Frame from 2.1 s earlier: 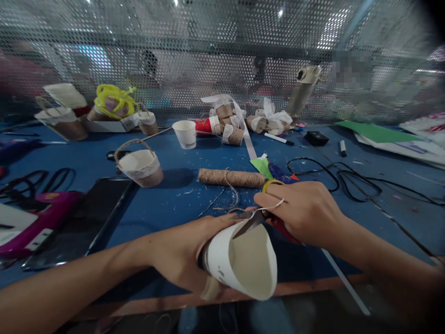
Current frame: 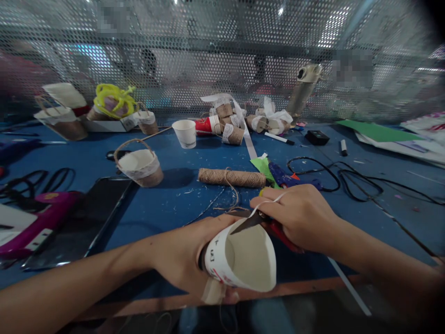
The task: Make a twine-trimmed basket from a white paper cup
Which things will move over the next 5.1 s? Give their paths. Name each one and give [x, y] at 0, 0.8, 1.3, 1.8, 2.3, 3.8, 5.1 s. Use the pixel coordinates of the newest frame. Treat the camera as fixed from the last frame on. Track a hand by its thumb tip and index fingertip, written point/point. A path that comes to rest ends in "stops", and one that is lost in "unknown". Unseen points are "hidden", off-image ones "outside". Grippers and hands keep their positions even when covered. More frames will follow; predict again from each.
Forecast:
white printed paper cup: [241, 255] [238, 239] [238, 245] [238, 254] [240, 250] [239, 251] [239, 238]
left hand: outside/[250, 263] [242, 283]/[252, 221] [241, 296]/[254, 231] outside/[252, 250] outside/[255, 242] outside/[257, 234] [243, 276]/[248, 215]
right hand: [266, 203]/[256, 210] [279, 202]/[260, 204] [272, 203]/[258, 207] [266, 203]/[255, 210] [270, 203]/[255, 207] [269, 202]/[255, 207] [273, 201]/[257, 204]

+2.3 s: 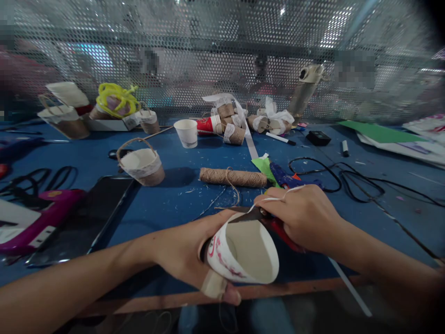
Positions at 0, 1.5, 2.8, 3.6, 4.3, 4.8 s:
white printed paper cup: [242, 249] [241, 250] [241, 237] [240, 251] [241, 270] [241, 255]
red and yellow handled scissors: [264, 215] [264, 214] [264, 209] [262, 217] [259, 228] [260, 219]
left hand: outside/[257, 241] [238, 333]/[259, 233] [245, 274]/[250, 214] [237, 304]/[248, 249] outside/[248, 269] outside/[248, 251]
right hand: [272, 203]/[257, 207] [270, 202]/[256, 206] [275, 201]/[258, 203] [266, 202]/[256, 206] [261, 211]/[252, 211] [269, 206]/[256, 208]

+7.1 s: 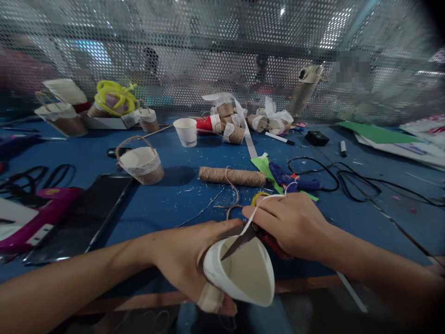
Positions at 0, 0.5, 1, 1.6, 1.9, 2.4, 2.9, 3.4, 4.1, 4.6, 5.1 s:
white printed paper cup: [238, 270] [239, 272] [233, 225] [211, 190] [226, 207] [238, 221] [253, 208] [258, 196] [263, 185] [257, 181] [256, 188]
red and yellow handled scissors: [254, 229] [251, 229] [276, 196] [286, 185] [301, 189] [310, 188] [314, 171] [318, 165] stops
thin white paper rim strip: [263, 199] [263, 199] hidden hidden hidden hidden hidden hidden [262, 290] hidden hidden
left hand: outside/[252, 269] outside/[251, 272] [237, 285]/[244, 222] [225, 201]/[223, 178] [241, 236]/[240, 191] [215, 193]/[242, 195] [224, 208]/[224, 198] [226, 206]/[225, 191] [229, 261]/[250, 276] [228, 210]/[235, 214] [188, 198]/[197, 193]
right hand: [254, 216]/[246, 215] [255, 214]/[249, 217] [252, 204]/[254, 207] [252, 203]/[255, 183] [257, 224]/[267, 179] [272, 216]/[277, 195] [284, 187]/[286, 175] [286, 177]/[290, 162] [291, 170]/[293, 157] [288, 173]/[292, 160] [286, 171]/[289, 159]

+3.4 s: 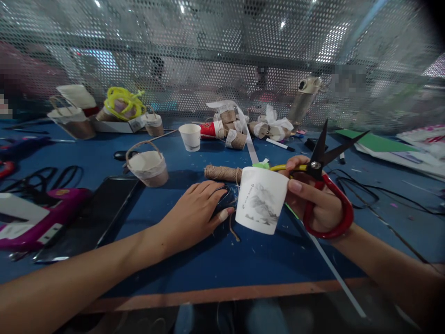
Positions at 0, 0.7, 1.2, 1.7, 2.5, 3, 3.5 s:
white printed paper cup: [261, 200] [266, 190] [260, 186] [260, 193] stops
left hand: [229, 209]/[228, 195] [233, 262]/[254, 276] [233, 213]/[239, 217] [193, 200]/[202, 196] [186, 216]/[186, 224] [230, 224]/[239, 222] [170, 242]/[187, 239]
right hand: [288, 183]/[292, 169] [292, 177]/[294, 164] [290, 179]/[294, 167] [288, 177]/[291, 166] [289, 176]/[294, 165] [291, 174]/[293, 162] [286, 175]/[288, 165]

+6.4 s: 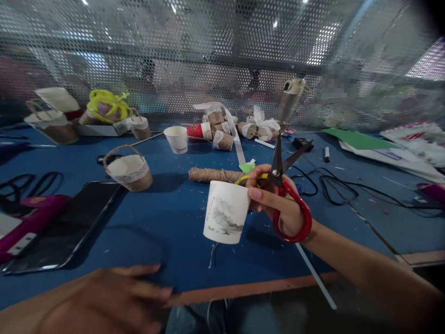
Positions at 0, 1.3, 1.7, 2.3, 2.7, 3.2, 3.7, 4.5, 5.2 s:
white printed paper cup: [227, 212] [225, 213] [229, 199] [229, 200] [231, 199] [235, 192] stops
red and yellow handled scissors: [278, 180] [277, 181] [282, 176] [280, 175] [282, 174] [286, 171] stops
right hand: [251, 192]/[253, 180] [250, 194]/[253, 181] [254, 185]/[258, 174] [252, 184]/[255, 174] [255, 182]/[258, 172] [258, 178]/[262, 166] [262, 173]/[267, 164] [262, 174]/[266, 164] [260, 176]/[264, 165]

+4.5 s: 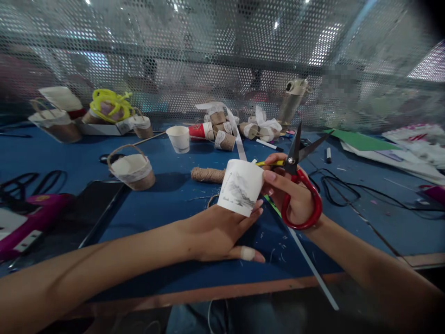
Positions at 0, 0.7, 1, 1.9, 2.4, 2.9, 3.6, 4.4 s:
white printed paper cup: [241, 187] [239, 190] [240, 189] [239, 187] [236, 186] [226, 202] [199, 195] [175, 179]
red and yellow handled scissors: [293, 169] [290, 169] [291, 169] [289, 169] [285, 170] [276, 180] [268, 184] [224, 229]
left hand: [264, 267]/[264, 213] [265, 279]/[263, 216] [265, 330]/[293, 280] [227, 267]/[247, 274] [204, 198]/[205, 200] [208, 196]/[214, 195] [204, 203]/[204, 182] [188, 203]/[170, 159]
right hand: [265, 174]/[269, 164] [263, 176]/[267, 165] [265, 175]/[269, 165] [262, 175]/[266, 165] [258, 176]/[262, 166] [247, 193]/[250, 181] [239, 190]/[248, 181] [230, 235]/[211, 218]

